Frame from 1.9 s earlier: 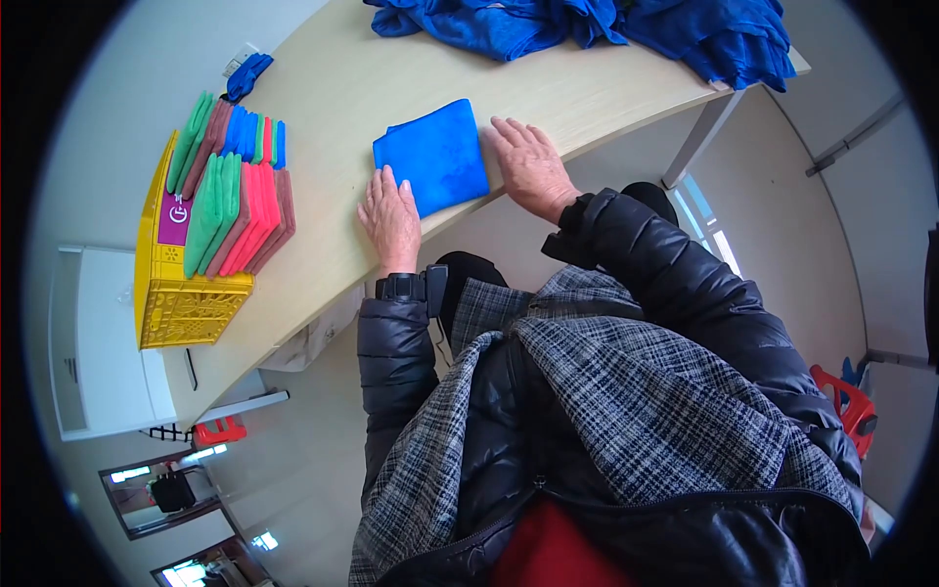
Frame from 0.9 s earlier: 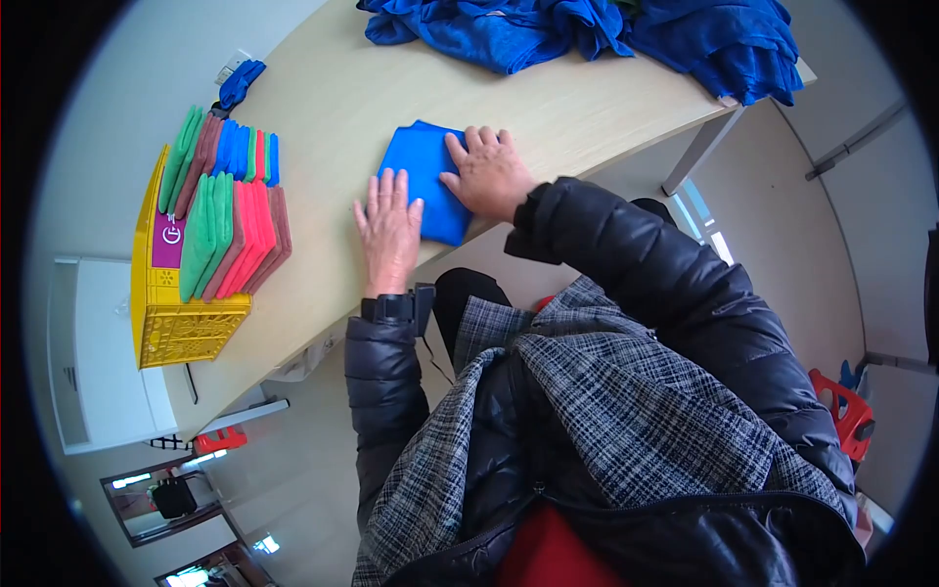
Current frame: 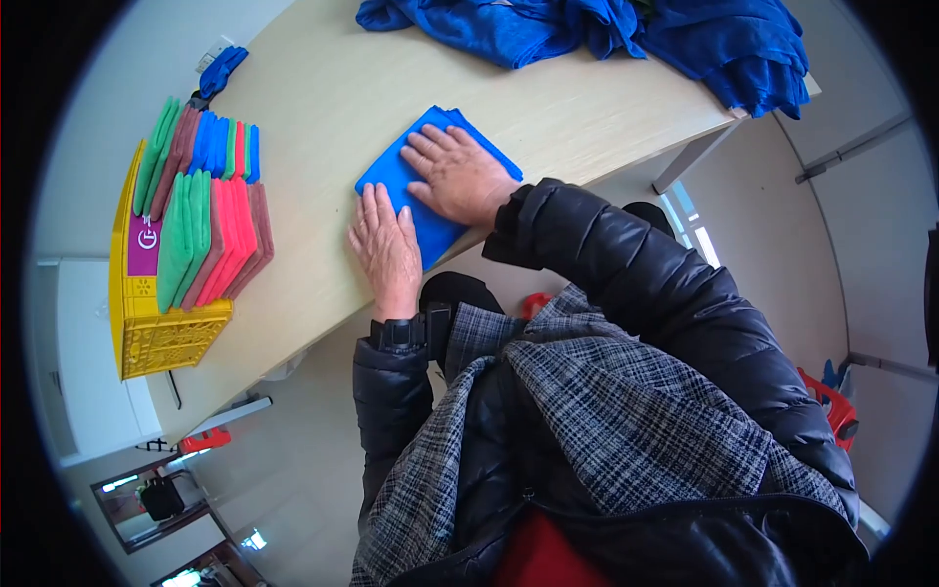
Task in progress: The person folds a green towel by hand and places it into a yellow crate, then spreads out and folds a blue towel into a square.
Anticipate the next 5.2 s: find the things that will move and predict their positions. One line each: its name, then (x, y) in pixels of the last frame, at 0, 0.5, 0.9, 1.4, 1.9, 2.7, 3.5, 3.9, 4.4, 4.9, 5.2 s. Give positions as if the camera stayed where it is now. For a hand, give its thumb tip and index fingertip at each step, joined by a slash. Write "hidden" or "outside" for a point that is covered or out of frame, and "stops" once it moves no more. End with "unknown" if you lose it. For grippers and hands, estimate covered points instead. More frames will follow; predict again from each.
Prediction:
folded blue towel: (437, 185) (424, 181) (426, 181) (436, 172) (428, 181) (423, 198) (426, 195) (438, 202) (412, 250) (369, 330) (176, 329)
left hand: (405, 210)/(376, 186) (428, 205)/(393, 180) unknown
right hand: (410, 189)/(406, 147) (423, 177)/(421, 137) (435, 160)/(434, 124) (391, 225)/(379, 186) (431, 171)/(430, 130) (427, 195)/(420, 148) (439, 181)/(437, 140) (479, 146)/(483, 114) (434, 215)/(417, 176) (467, 206)/(452, 176) (501, 187)/(488, 168)

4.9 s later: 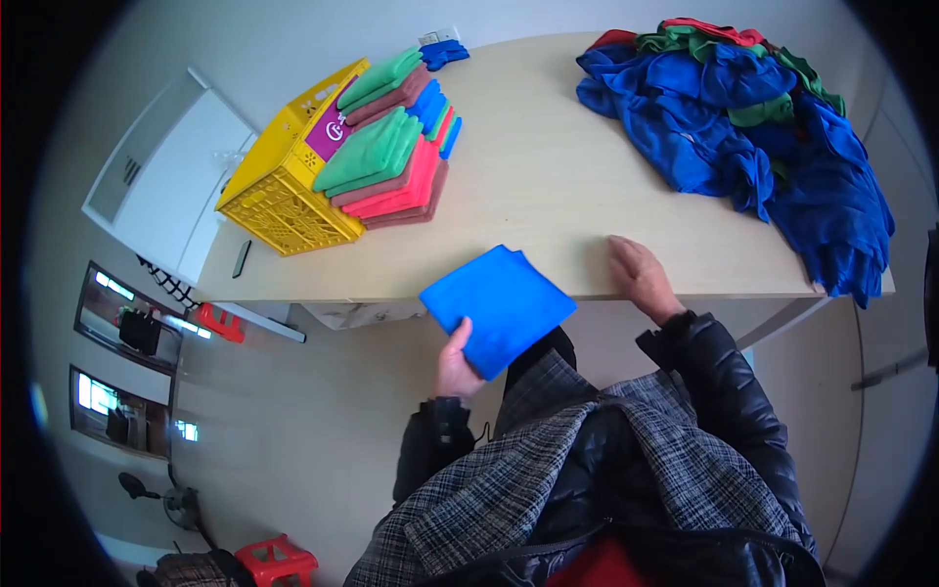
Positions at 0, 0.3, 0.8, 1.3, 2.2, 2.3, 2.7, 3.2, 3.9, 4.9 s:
folded blue towel: (497, 308) (366, 198) (351, 134) (342, 121) (356, 131) (357, 132) (358, 141) stops
blue towel: hidden hidden hidden hidden hidden hidden hidden hidden (747, 167) (750, 120)
left hand: (462, 314)/(483, 305) (325, 194)/(346, 187) (320, 129)/(344, 124) (297, 124)/(333, 112) (322, 130)/(355, 125) (324, 131)/(356, 129) (328, 167)/(347, 171) (405, 166)/(392, 153) (545, 268)/(539, 253) (538, 269)/(531, 253)
right hand: (613, 266)/(613, 241) (641, 265)/(639, 248) (643, 264)/(643, 244) (643, 265)/(644, 243) (643, 266)/(644, 243) (642, 266)/(645, 243) (643, 267)/(645, 244) (646, 271)/(647, 252) (761, 184)/(768, 181) (768, 48)/(760, 47)

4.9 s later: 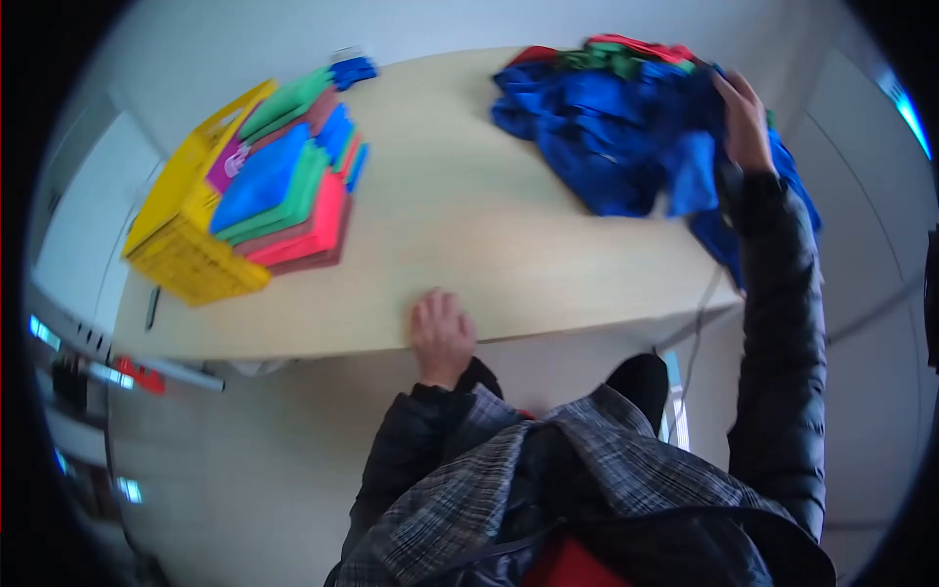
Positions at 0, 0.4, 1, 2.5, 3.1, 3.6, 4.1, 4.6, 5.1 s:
blue towel: (687, 147) (546, 174) (573, 274) (537, 265) (529, 288) (558, 263) (554, 283) (522, 309) (497, 293)
left hand: (461, 315)/(453, 298) (465, 313)/(458, 297) (457, 311)/(455, 302) (334, 249)/(335, 246) (332, 311)/(331, 310) (292, 279)/(292, 266) (256, 214)/(257, 213) (299, 220)/(304, 226) (312, 227)/(329, 230)
right hand: (715, 75)/(706, 73) outside (695, 188)/(684, 183) (703, 312)/(696, 303) (704, 331)/(704, 327) (760, 249)/(761, 245) (761, 186)/(762, 183) (664, 145)/(658, 154) (648, 168)/(651, 181)

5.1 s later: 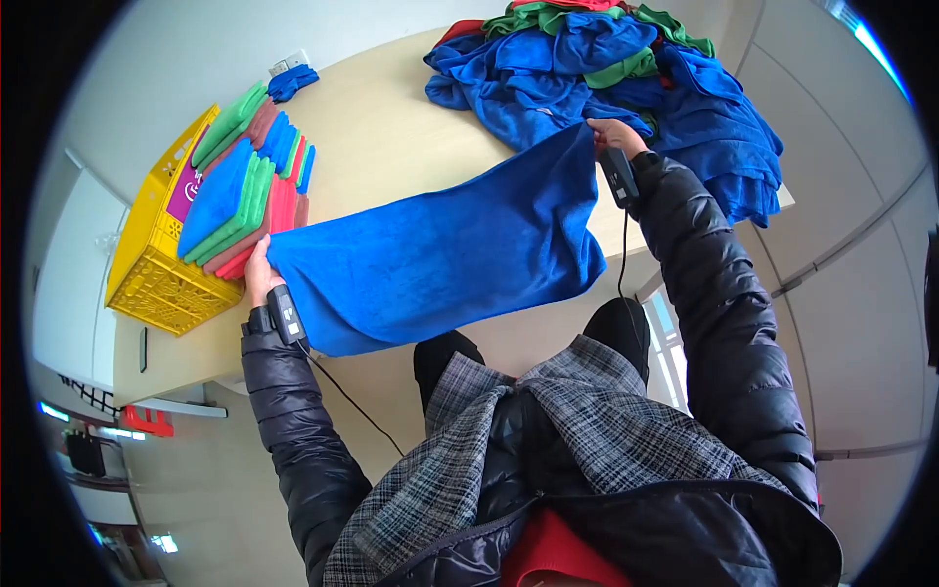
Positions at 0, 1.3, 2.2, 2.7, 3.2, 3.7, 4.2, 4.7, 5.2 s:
blue towel: (448, 257) (465, 279) (467, 278) (476, 272) (497, 228) (446, 173) (432, 160) (340, 204) (443, 226)
left hand: (267, 231)/(283, 230) (447, 251)/(441, 249) (445, 217)/(440, 211) (403, 203)/(404, 198) (309, 172)/(311, 170) (225, 144)/(237, 135) (243, 152)/(255, 139) (226, 97)/(226, 96) (416, 157)/(413, 139)
right hand: (580, 110)/(585, 123) (455, 250)/(458, 247) (483, 250)/(482, 251) (561, 241)/(552, 236) (677, 140)/(667, 132) (646, 65)/(634, 59) (567, 56)/(555, 50) (463, 191)/(456, 189) (532, 250)/(527, 255)

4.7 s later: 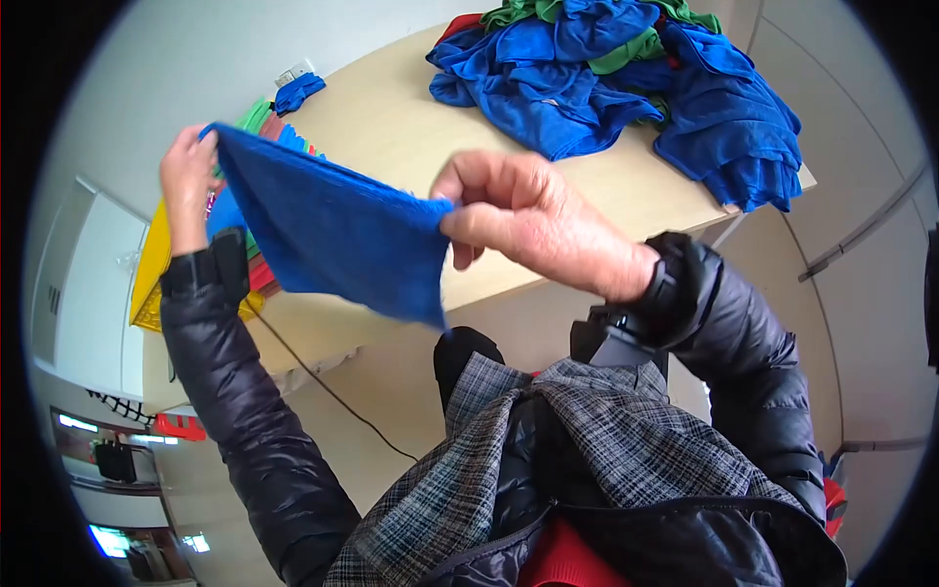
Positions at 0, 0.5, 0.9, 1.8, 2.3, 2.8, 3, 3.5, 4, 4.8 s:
blue towel: (337, 232) (451, 234) (448, 237) (432, 249) (430, 249) (430, 250) (425, 249) (387, 235) (405, 216) (443, 231)
left hand: (219, 130)/(220, 128) (419, 165)/(415, 146) (402, 327)/(391, 301) (366, 327)/(365, 317) (369, 335)/(365, 326) (368, 339)/(366, 331) (349, 324)/(346, 319) (249, 247)/(249, 242) (235, 182)/(237, 176) (363, 322)/(362, 317)
right hand: (444, 226)/(439, 223) (543, 254)/(539, 259) (555, 259)/(552, 266) (529, 288)/(518, 257) (538, 286)/(523, 257) (544, 283)/(532, 262) (551, 281)/(539, 266) (544, 156)/(541, 146) (526, 54)/(525, 50) (561, 260)/(558, 254)

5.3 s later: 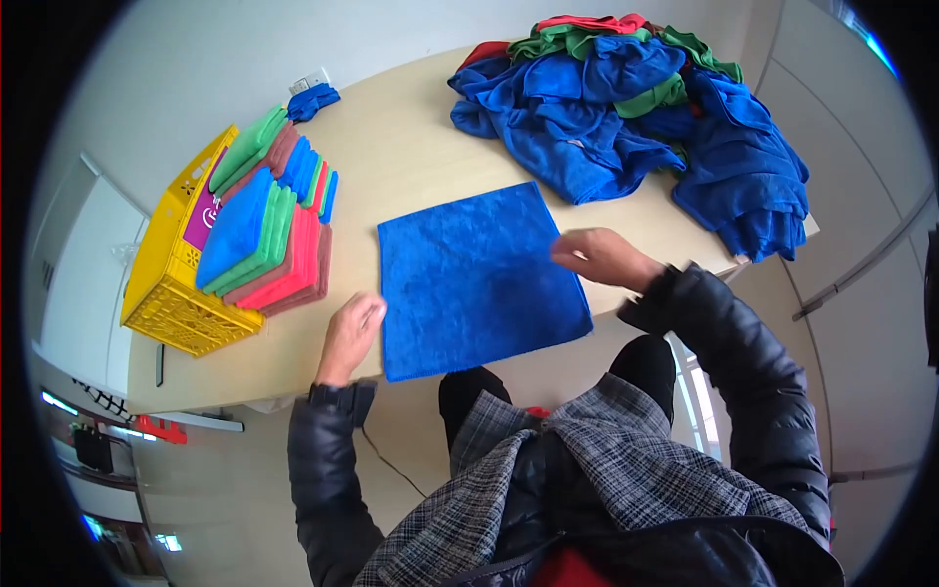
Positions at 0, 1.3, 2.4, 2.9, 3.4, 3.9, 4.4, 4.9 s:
blue towel: (477, 282) (471, 277) (471, 282) (476, 286) (491, 276) (508, 268) (513, 264) (500, 266)
left hand: (385, 315)/(384, 308) (451, 247)/(441, 221) unknown
right hand: (559, 268)/(554, 255) (453, 238)/(455, 209) (499, 290)/(500, 252) (513, 320)/(511, 281) (543, 310)/(541, 274) (548, 314)/(547, 276) stops

